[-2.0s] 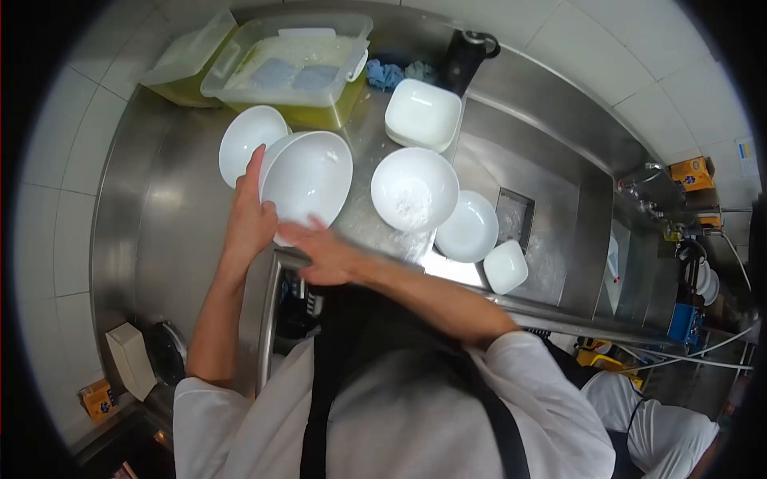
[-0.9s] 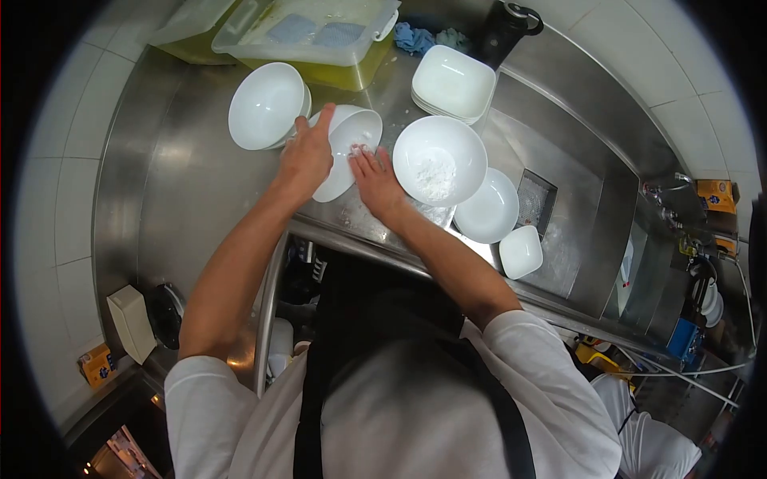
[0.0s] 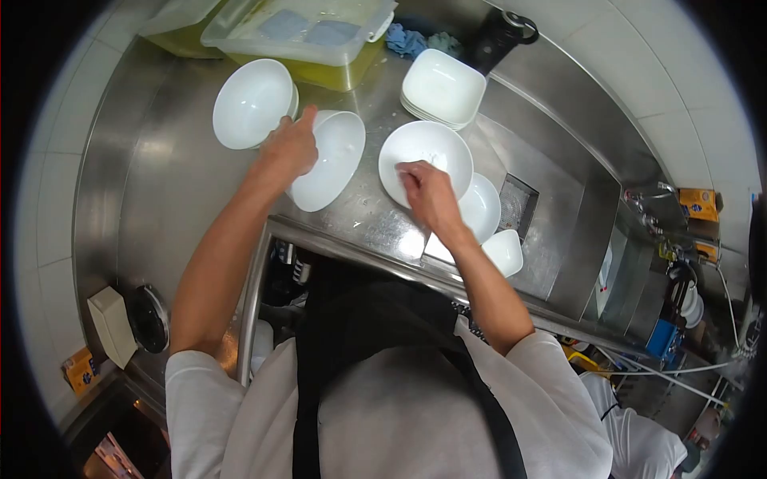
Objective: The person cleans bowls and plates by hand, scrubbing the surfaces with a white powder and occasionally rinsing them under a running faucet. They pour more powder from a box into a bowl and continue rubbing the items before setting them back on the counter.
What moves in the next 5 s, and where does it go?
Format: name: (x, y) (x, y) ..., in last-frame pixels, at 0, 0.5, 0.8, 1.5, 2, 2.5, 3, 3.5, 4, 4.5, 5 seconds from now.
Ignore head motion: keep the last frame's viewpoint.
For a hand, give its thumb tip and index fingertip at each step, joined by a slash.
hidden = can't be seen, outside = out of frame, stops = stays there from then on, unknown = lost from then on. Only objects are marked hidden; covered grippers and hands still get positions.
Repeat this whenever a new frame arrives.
round white bowl: (330, 158) (336, 153) (341, 152) (337, 152) (303, 177) (314, 164) (319, 162) (319, 163) (321, 167) (323, 171) (318, 150)
left hand: (295, 145)/(308, 105) (307, 133)/(319, 107) (306, 132)/(327, 100) (329, 114)/(336, 103) (266, 165)/(273, 124) (289, 133)/(291, 125) (293, 128)/(294, 121) (304, 116)/(302, 115) (307, 119)/(304, 121) (314, 117)/(311, 118) (287, 164)/(272, 127)
right hand: (409, 175)/(399, 164) (307, 236)/(295, 181) (319, 227)/(308, 184) (323, 201)/(314, 176) (321, 217)/(306, 197) (318, 237)/(289, 206) (308, 242)/(291, 203) (324, 204)/(307, 173) (306, 231)/(289, 195) (317, 239)/(308, 208) (286, 199)/(283, 193)

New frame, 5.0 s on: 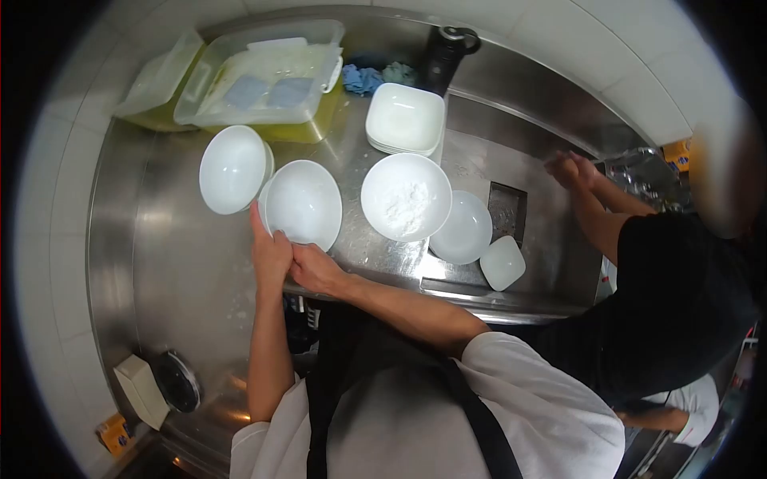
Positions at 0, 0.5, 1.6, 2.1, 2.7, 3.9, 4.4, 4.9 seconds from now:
round white bowl: (301, 206) (302, 204) (287, 207) (285, 210) (311, 200) (279, 198) (283, 212) (308, 203)
left hand: (276, 225)/(255, 193) (260, 199)/(262, 172) (258, 173)/(259, 174) (257, 178)/(259, 175) (272, 205)/(268, 186) (242, 223)/(257, 199) (282, 227)/(288, 213) (337, 239)/(331, 229)
right hand: (281, 257)/(277, 252) (295, 247)/(301, 231) (276, 248)/(282, 233) (293, 234)/(295, 209) (402, 206)/(406, 198) (275, 254)/(269, 211) (318, 237)/(319, 206) (392, 209)/(397, 202)

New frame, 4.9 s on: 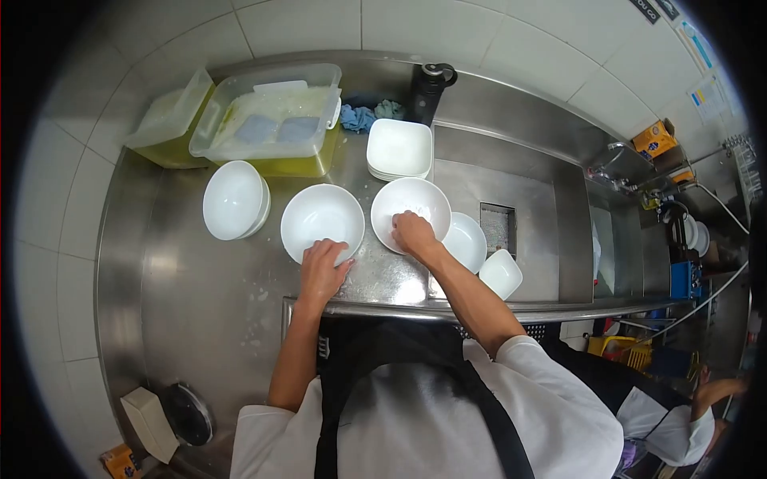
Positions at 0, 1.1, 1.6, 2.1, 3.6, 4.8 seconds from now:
round white bowl: (322, 224) (311, 228) (337, 207) (330, 194) (411, 189) (536, 213)
left hand: (350, 255)/(344, 247) (292, 257)/(288, 238) (302, 225)/(314, 216) (293, 208)/(294, 194) (370, 191)/(364, 172) (538, 210)/(528, 209)
right hand: (395, 229)/(398, 224) (324, 271)/(332, 253) (318, 219)/(323, 191) (351, 239)/(345, 219) (386, 209)/(384, 176) (584, 273)/(581, 270)

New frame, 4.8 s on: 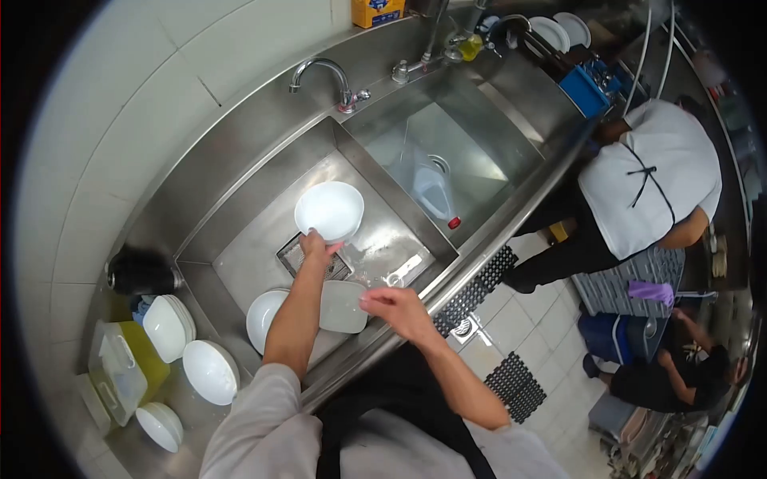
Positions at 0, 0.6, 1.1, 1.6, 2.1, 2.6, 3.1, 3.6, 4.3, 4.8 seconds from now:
round white bowl: (328, 212) (330, 182) stops
round white bowl with powder: (211, 371) (211, 371) (211, 371) (206, 372) (223, 381) (223, 380) (228, 381) (217, 387) (217, 384) (191, 394)
left hand: (314, 222)/(310, 223) (295, 232)/(298, 223) (228, 417)/(229, 407) (200, 388)/(213, 376) (228, 403)/(218, 383) (233, 403)/(223, 383) (237, 405)/(226, 384) (225, 409)/(218, 389) (228, 409)/(207, 386) (207, 416)/(181, 397)
right hand: (363, 302)/(362, 295) (311, 312)/(308, 307) (158, 372)/(152, 371) (222, 385)/(223, 379) (234, 380)/(234, 377) (217, 370)/(219, 368) (217, 390)/(214, 386) (227, 394)/(229, 392) (218, 395)/(220, 394) (209, 405)/(198, 386)

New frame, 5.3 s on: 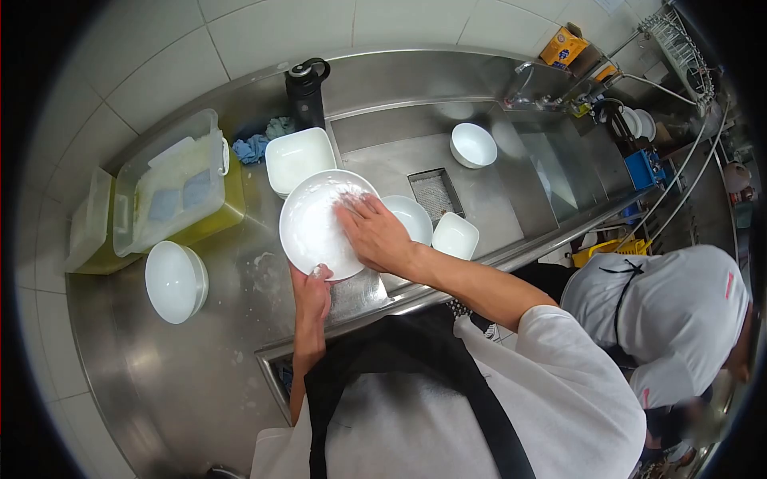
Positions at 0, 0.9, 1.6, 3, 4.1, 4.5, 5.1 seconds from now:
round white bowl with powder: (330, 224) (334, 225) (337, 230) (346, 212) (459, 226) (453, 230) (417, 215)
left hand: (326, 271)/(307, 238) (322, 265)/(305, 232) (325, 269)/(307, 234) (332, 257)/(312, 221) (432, 252)/(431, 212) (427, 222)/(430, 223) (386, 214)/(398, 217)
right hand: (354, 238)/(336, 211) (341, 242)/(320, 218) (341, 245)/(324, 233) (340, 205)/(320, 192) (467, 232)/(471, 229) (456, 254)/(466, 249) (405, 248)/(406, 246)

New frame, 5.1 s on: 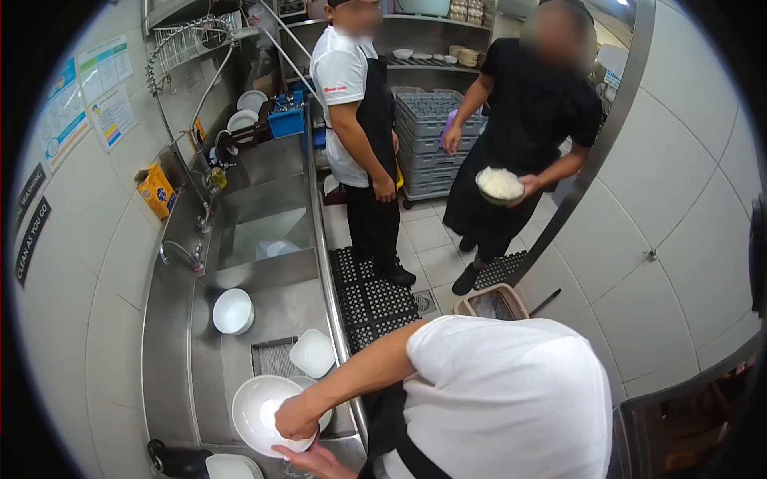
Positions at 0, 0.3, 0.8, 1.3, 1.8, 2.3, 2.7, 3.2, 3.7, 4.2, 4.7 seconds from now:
round white bowl with powder: (274, 416) (271, 450) outside outside outside outside outside (248, 470) (250, 477) outside outside
left hand: (270, 445)/(278, 427) outside/(277, 462) outside outside outside outside outside outside outside outside outside
right hand: (301, 432)/(300, 429) (299, 460)/(295, 459) outside outside outside (256, 430)/(265, 433) (273, 430)/(281, 433) (262, 468)/(249, 465) outside outside outside

